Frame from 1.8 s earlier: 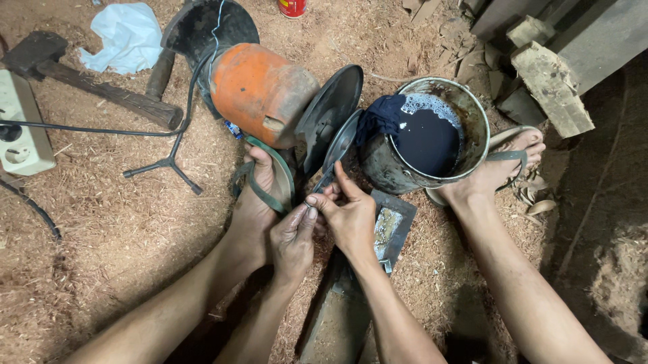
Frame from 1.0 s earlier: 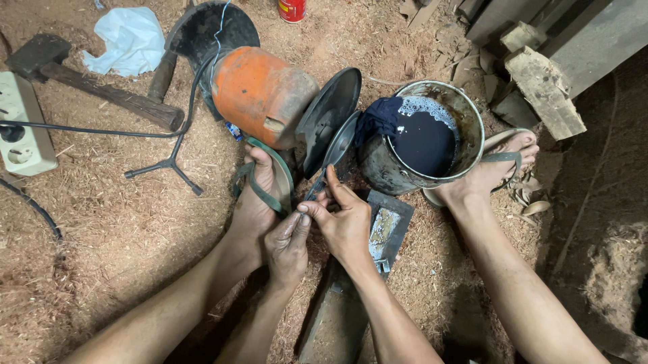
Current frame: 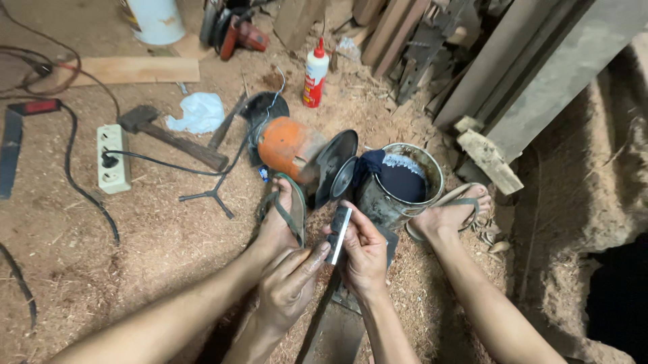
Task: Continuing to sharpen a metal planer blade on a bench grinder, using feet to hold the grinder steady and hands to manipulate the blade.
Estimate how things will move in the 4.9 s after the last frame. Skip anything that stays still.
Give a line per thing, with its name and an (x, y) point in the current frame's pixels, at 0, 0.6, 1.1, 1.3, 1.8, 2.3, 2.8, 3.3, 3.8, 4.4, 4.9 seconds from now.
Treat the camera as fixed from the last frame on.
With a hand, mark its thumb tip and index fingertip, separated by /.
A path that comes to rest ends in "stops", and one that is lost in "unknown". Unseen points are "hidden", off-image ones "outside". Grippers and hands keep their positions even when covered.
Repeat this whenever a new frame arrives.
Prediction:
metal planer blade: (338, 235) (384, 224) (608, 153) outside outside outside outside outside outside outside (636, 120)
left hand: (319, 264)/(327, 252) (379, 274)/(375, 248) (627, 253)/(619, 195) outside outside outside outside/(639, 38) outside/(634, 36) (621, 69)/(616, 52) (582, 103)/(580, 83) (529, 103)/(536, 93)
right hand: (345, 237)/(347, 211) (385, 246)/(393, 202) (569, 193)/(560, 124) (632, 188)/(607, 101) outside outside outside outside outside outside outside

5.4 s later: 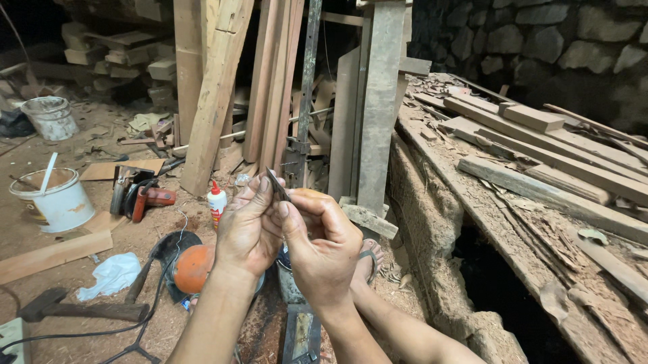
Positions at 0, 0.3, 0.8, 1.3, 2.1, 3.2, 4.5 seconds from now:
metal planer blade: (277, 186) (278, 188) (287, 201) (303, 194) (297, 191) (254, 319) (246, 320)
left hand: (269, 190)/(272, 181) (271, 191)/(272, 183) (296, 238)/(284, 224) (315, 230)/(305, 214) (306, 228)/(299, 213) (244, 334)/(246, 325) (237, 327)/(236, 338)
right hand: (287, 213)/(290, 206) (288, 213)/(291, 206) (288, 192)/(290, 187) (303, 186)/(300, 185) (298, 188)/(295, 185) (263, 319)/(262, 310) (257, 323)/(262, 319)

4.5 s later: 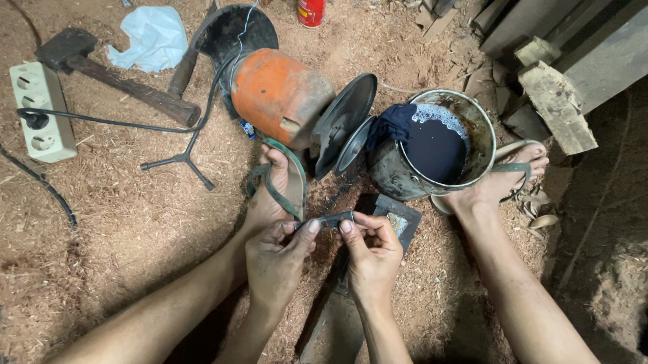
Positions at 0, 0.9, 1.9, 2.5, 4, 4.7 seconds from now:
metal planer blade: (330, 219) (348, 223) (349, 174) (349, 172) (332, 188) (340, 223)
left hand: (316, 230)/(312, 243) (330, 253)/(335, 237) (343, 192)/(349, 195) (342, 186)/(351, 194) (317, 214)/(323, 214) (311, 261)/(328, 241)
right hand: (345, 230)/(353, 224) (354, 225)/(363, 204) (348, 183)/(361, 174) (345, 177)/(359, 170) (314, 201)/(337, 179) (345, 229)/(350, 200)

